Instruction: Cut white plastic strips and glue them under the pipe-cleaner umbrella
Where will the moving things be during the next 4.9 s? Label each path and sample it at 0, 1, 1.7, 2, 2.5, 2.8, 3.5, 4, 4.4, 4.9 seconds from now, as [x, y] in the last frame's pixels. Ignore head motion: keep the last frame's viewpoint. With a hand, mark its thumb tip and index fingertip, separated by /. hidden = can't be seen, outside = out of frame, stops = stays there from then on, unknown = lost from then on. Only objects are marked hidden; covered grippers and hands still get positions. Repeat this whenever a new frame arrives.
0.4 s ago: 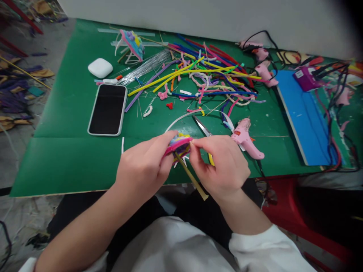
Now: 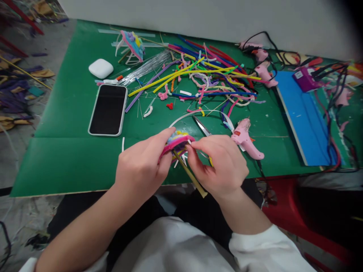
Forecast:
multicolored pipe-cleaner umbrella: [178, 142] [180, 142] [181, 143] [181, 143] [176, 137] [170, 136] [173, 138] [174, 139] [178, 140] [153, 137]
short white plastic strip: [189, 142] [190, 144] hidden hidden hidden hidden [184, 152] [185, 153] [188, 150] [175, 140]
left hand: [166, 147]/[173, 130] [168, 148]/[176, 131] [169, 149]/[177, 132] [170, 149]/[178, 131] [164, 142]/[172, 118] [159, 139]/[166, 111] [160, 140]/[173, 117] [161, 141]/[174, 120] [166, 144]/[178, 123] [140, 146]/[133, 117]
right hand: [188, 146]/[190, 147] [189, 146]/[189, 149] [190, 147]/[189, 149] [190, 147]/[190, 148] [199, 152]/[194, 147] [190, 149]/[183, 144] [179, 163]/[182, 164] [181, 164]/[179, 158] [191, 151]/[185, 156] [169, 170]/[158, 178]

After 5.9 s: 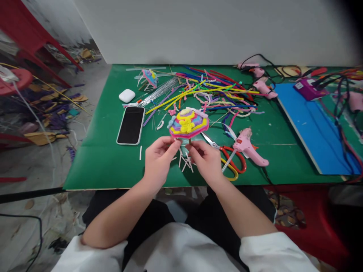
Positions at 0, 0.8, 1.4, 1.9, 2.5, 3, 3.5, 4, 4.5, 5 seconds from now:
multicolored pipe-cleaner umbrella: [188, 124] [189, 124] [189, 124] [189, 125] [193, 120] [194, 119] [191, 120] stops
short white plastic strip: [175, 144] [175, 149] [173, 149] [173, 149] [184, 141] [180, 137] [178, 137] [175, 141] stops
left hand: [180, 142]/[178, 141] [175, 138]/[176, 140] [173, 138]/[174, 140] [174, 138]/[174, 141] [186, 148]/[184, 144] [184, 144]/[180, 135] [179, 138]/[177, 136] [176, 137]/[173, 133] stops

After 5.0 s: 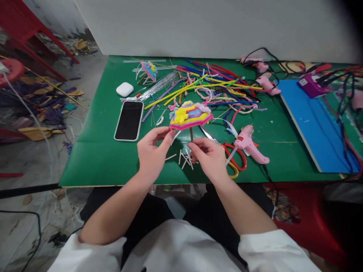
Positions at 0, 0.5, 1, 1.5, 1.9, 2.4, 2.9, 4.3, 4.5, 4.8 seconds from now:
multicolored pipe-cleaner umbrella: [190, 116] [191, 113] [174, 123] [179, 125] [180, 127] [188, 138] [184, 139] hidden [225, 150] [225, 150]
pink hot glue gun: [247, 143] [247, 143] [247, 143] [245, 141] [267, 148] [287, 157] [275, 166] hidden [310, 189] [344, 191]
short white plastic strip: [175, 137] [182, 130] hidden hidden hidden [163, 138] stops
left hand: [175, 132]/[173, 129] [174, 136]/[173, 136] [182, 135]/[180, 137] [185, 139]/[180, 137] [187, 141]/[182, 139] [191, 149]/[190, 146] [182, 145]/[183, 145] [274, 153]/[263, 160] [255, 153]/[243, 150] [249, 182]/[243, 185]
right hand: [188, 144]/[189, 147] [191, 140]/[189, 146] [185, 155]/[183, 157] [249, 149]/[249, 143] [272, 158]/[271, 150] [280, 166]/[276, 157] [266, 179]/[263, 163] unknown

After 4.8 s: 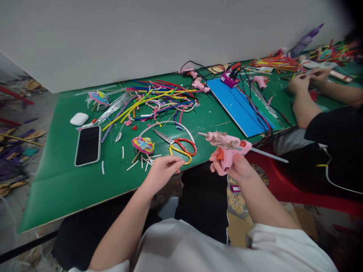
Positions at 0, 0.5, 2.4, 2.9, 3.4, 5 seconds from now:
multicolored pipe-cleaner umbrella: [143, 145] [143, 145] [121, 144] [123, 144] stops
pink hot glue gun: [227, 146] [215, 140] hidden [166, 170] [167, 170] [176, 168]
left hand: [184, 162]/[184, 165] [169, 195]/[173, 189] [137, 152]/[139, 162] [137, 153]/[139, 164] [138, 153]/[140, 164] [138, 154]/[143, 161]
right hand: [240, 155]/[214, 156] [223, 138]/[208, 149] unknown

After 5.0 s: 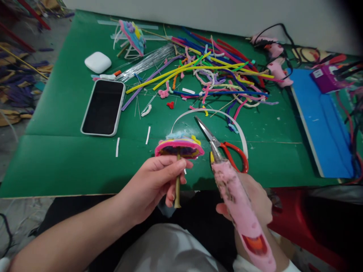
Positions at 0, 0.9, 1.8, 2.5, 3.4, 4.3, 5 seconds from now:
multicolored pipe-cleaner umbrella: [179, 147] [176, 143] [143, 122] [143, 120] [137, 119] [127, 114] [131, 118]
pink hot glue gun: [238, 204] hidden [207, 142] [201, 144] stops
left hand: [187, 162]/[189, 173] [186, 157]/[185, 170] [154, 130]/[159, 136] [151, 130]/[158, 137] [148, 127]/[153, 134] [140, 123]/[146, 130] [148, 130]/[152, 137]

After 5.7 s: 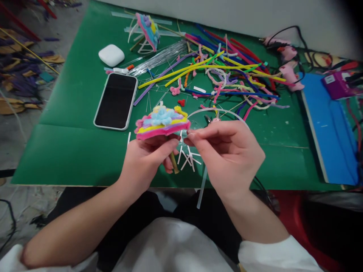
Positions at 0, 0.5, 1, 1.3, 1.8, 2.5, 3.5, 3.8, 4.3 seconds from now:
multicolored pipe-cleaner umbrella: [163, 123] [163, 125] [163, 126] [164, 127] [164, 127] [164, 128] [156, 122] [152, 120] [154, 122]
short white plastic strip: hidden hidden [193, 152] [193, 152] [191, 146] [191, 151] [184, 148] [181, 146] [184, 150]
left hand: [178, 141]/[178, 145] [177, 143]/[177, 150] [178, 141]/[179, 141] [177, 142]/[178, 142] [179, 142]/[179, 139] [178, 143]/[177, 144] [173, 139]/[174, 139] [170, 137]/[173, 137] [170, 139]/[169, 142]
right hand: [194, 138]/[198, 137] [191, 136]/[200, 136] [189, 135]/[203, 134] [190, 135]/[206, 138] [190, 136]/[209, 140] [191, 138]/[208, 141] [189, 137]/[197, 132] [189, 135]/[184, 133] [202, 136]/[197, 134]

